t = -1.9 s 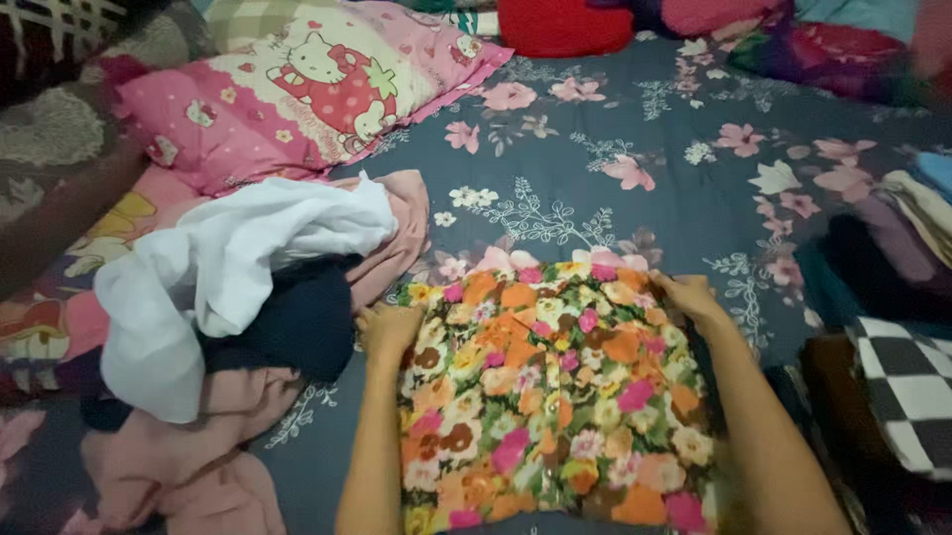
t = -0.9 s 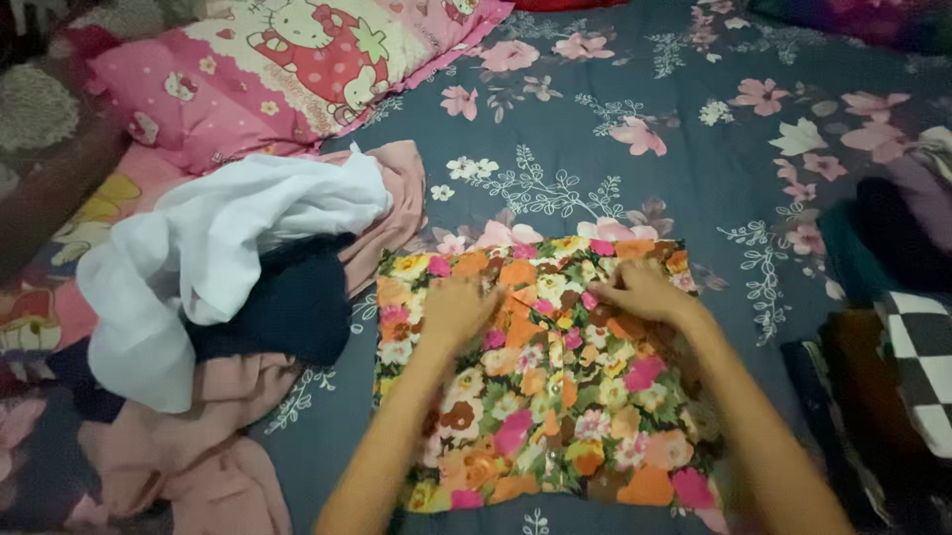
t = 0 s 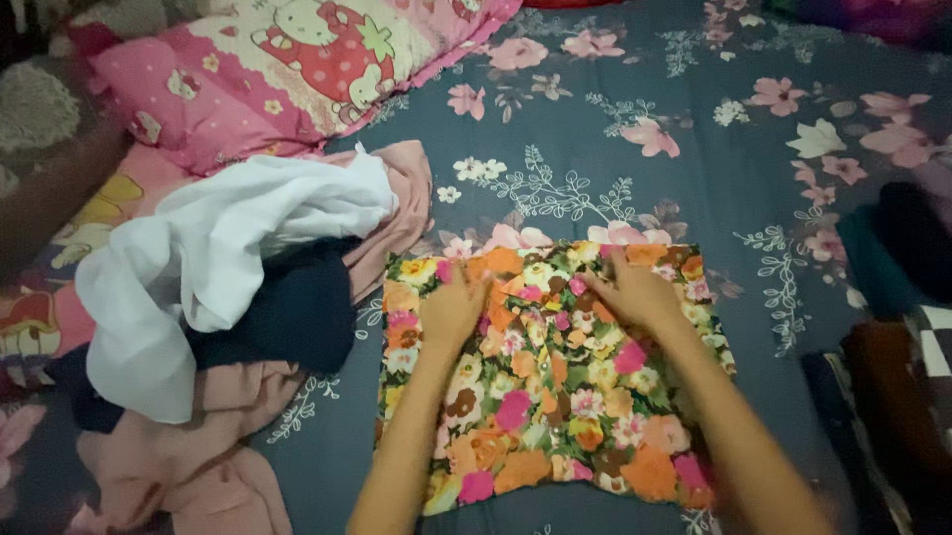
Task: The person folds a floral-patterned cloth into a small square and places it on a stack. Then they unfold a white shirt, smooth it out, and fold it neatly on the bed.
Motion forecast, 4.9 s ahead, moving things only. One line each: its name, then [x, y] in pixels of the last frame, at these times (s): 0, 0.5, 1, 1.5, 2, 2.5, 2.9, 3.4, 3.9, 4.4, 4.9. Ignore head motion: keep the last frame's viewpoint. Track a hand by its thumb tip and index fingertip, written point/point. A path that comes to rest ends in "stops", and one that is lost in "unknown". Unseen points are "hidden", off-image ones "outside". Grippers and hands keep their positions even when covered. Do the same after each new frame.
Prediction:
floral-patterned cloth: [553, 372] [557, 368] [563, 368] [571, 371] [579, 395] [573, 385] [569, 390] [577, 403] [580, 439] [573, 385] [572, 379]
left hand: [486, 281]/[454, 265] [400, 462]/[375, 477] [393, 488]/[380, 496] [386, 476]/[375, 493] [562, 491]/[548, 461] outside/[535, 481] [402, 511]/[408, 461] [375, 523]/[390, 498] outside [400, 345]/[396, 338] [447, 346]/[419, 326]
right hand: [584, 279]/[614, 269] [742, 439]/[752, 438] [768, 448]/[767, 448] [769, 454]/[789, 450] [615, 489]/[607, 453] [635, 522]/[632, 463] [765, 516]/[747, 465] [813, 526]/[798, 487] [879, 533]/[868, 519] [740, 326]/[744, 327] [740, 368]/[790, 367]

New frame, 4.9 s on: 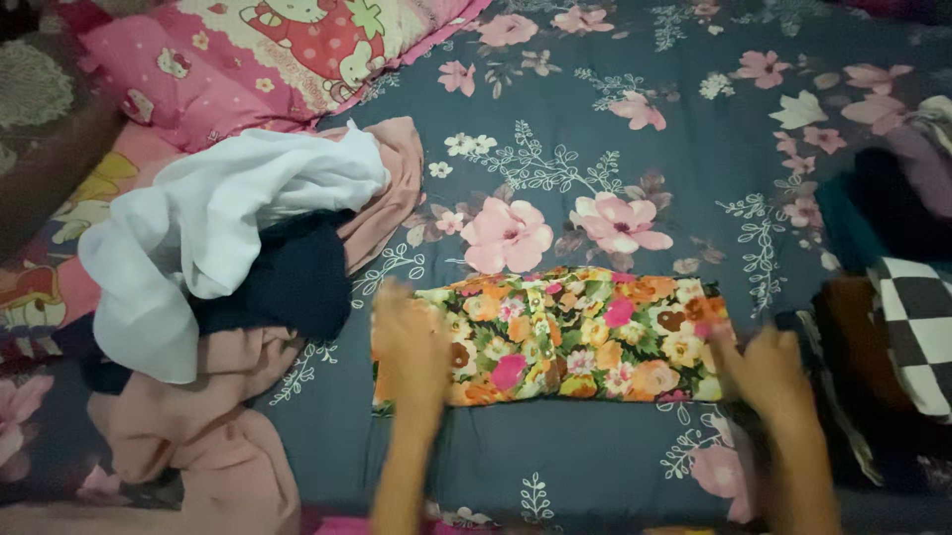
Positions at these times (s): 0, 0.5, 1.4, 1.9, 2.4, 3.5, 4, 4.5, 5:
floral-patterned cloth: [556, 337] [549, 332] [480, 332] [481, 331] [484, 340] [479, 343] [501, 334] stops
left hand: [437, 307]/[411, 289] [581, 382]/[564, 333] [473, 328]/[476, 310] [430, 350]/[389, 317] [469, 329]/[462, 305] [411, 366]/[367, 369] [474, 336]/[436, 312] [445, 357]/[426, 367] [439, 365]/[421, 341]
right hand: [715, 326]/[762, 324] [694, 335]/[728, 357] [608, 403]/[608, 386] [621, 390]/[619, 379] [609, 383]/[610, 376] [517, 366]/[521, 336] [611, 364]/[615, 353] [554, 361]/[562, 346] [445, 278]/[452, 274]

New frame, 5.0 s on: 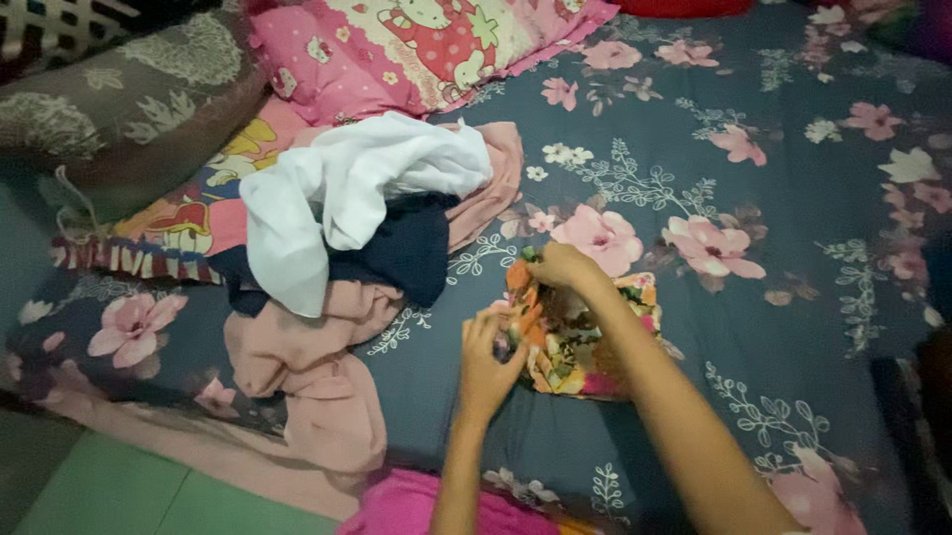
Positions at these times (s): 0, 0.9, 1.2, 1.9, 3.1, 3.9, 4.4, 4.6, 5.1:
floral-patterned cloth: [580, 330] [568, 330] [570, 332] [600, 318] [604, 333] [620, 329] [620, 429] [633, 448] [628, 452]
left hand: [524, 344]/[510, 319] [497, 327]/[492, 330] [511, 311]/[512, 315] [643, 334]/[629, 317] [642, 432]/[652, 390] [643, 309]/[626, 292] [578, 412]/[557, 382] [595, 451]/[593, 402] [637, 517]/[600, 420]
right hand: [529, 268]/[534, 267] [600, 357]/[598, 345] [525, 368]/[526, 338] [648, 348]/[631, 337] [645, 354]/[654, 347] [668, 382]/[668, 373] [673, 474]/[649, 456] [693, 492]/[669, 476] [692, 471]/[704, 463]

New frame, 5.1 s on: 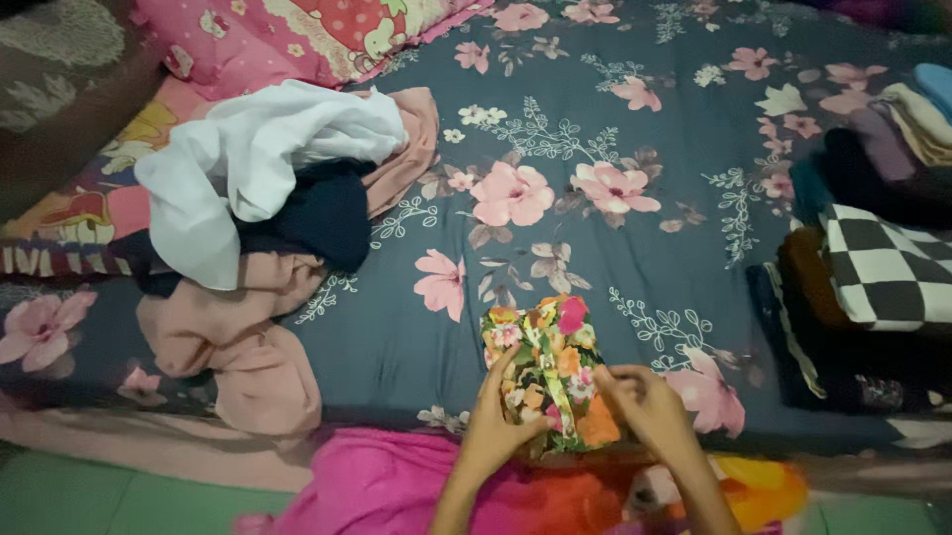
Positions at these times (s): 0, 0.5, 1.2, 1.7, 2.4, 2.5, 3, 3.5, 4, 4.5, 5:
left hand: [554, 422]/[518, 347] [506, 357]/[506, 332] [516, 378]/[490, 325] [517, 387]/[496, 373] [497, 363]/[486, 372] [494, 360]/[484, 372] [502, 361]/[484, 375] [491, 346]/[482, 353] [493, 342]/[484, 358] [480, 322]/[476, 322] [496, 370]/[499, 387]
right hand: [603, 380]/[616, 375] [578, 342]/[565, 345] [578, 345]/[568, 330] [584, 360]/[597, 348] [571, 353]/[597, 355] [575, 345]/[596, 352] [588, 337]/[595, 342] [583, 312]/[591, 323] [581, 306]/[589, 317] [569, 307]/[584, 314] [579, 371]/[604, 381]

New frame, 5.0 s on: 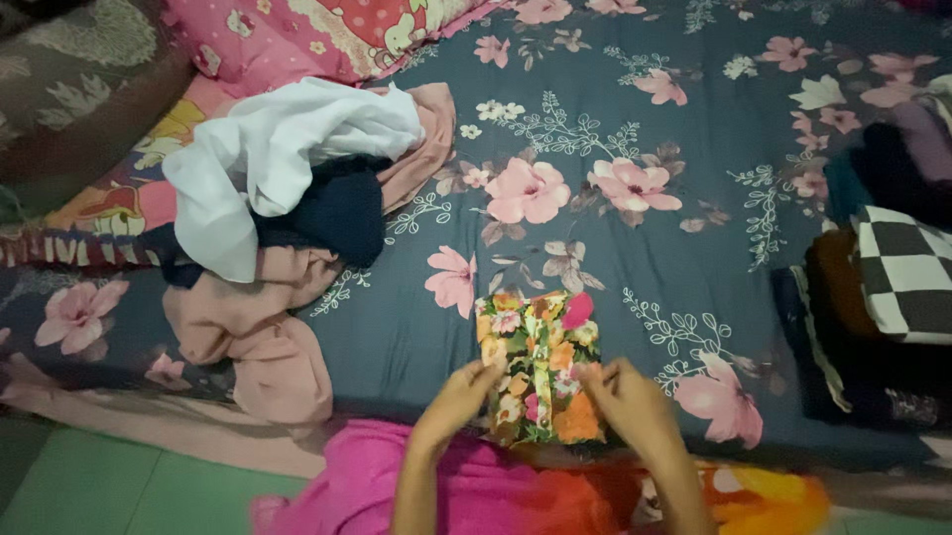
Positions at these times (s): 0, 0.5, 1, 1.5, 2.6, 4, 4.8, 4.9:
floral-patterned cloth: [540, 367] [534, 355] [540, 357] [543, 359] [648, 345] outside outside outside
left hand: [498, 367]/[502, 383] [494, 367]/[480, 377] [497, 411]/[498, 422] [495, 413]/[480, 419] [607, 334]/[619, 313] [929, 83]/[925, 35] outside outside
right hand: [582, 370]/[609, 381] [569, 364]/[585, 367] [592, 397]/[596, 415] [596, 397]/[605, 413] [699, 318]/[666, 310] outside outside outside

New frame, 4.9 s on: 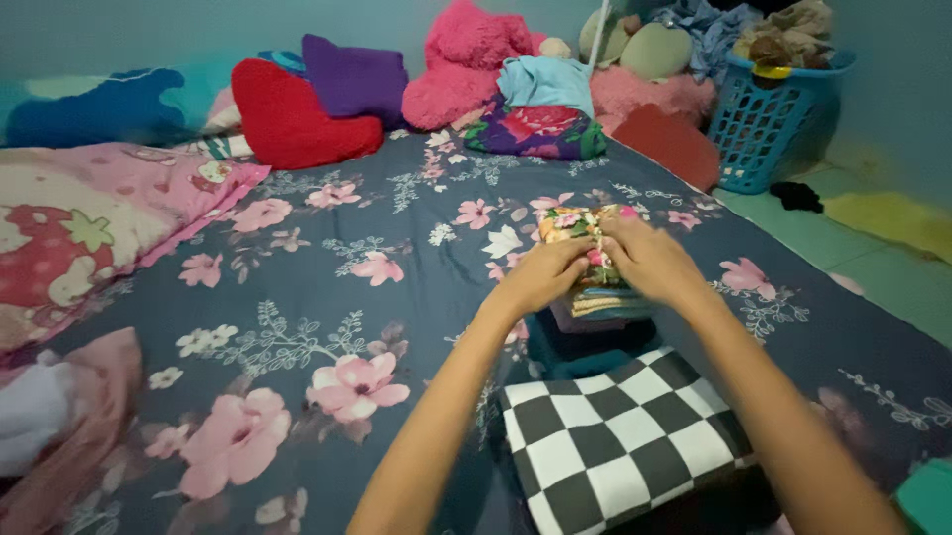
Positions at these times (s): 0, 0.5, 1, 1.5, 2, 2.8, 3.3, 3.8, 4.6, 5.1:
floral-patterned cloth: [589, 242] [604, 228] stops
white shirt: [33, 413] [33, 413] [33, 413] [33, 413] outside outside [116, 530] [234, 512] outside outside
left hand: [583, 264]/[593, 243] [395, 382]/[401, 378] outside outside outside outside outside outside/[58, 495] outside outside
right hand: [607, 243]/[602, 218] [403, 375]/[422, 372] outside outside [8, 532]/[42, 514] outside [308, 465]/[320, 467] [511, 482]/[514, 482] [374, 499]/[372, 474] [483, 531]/[500, 524]

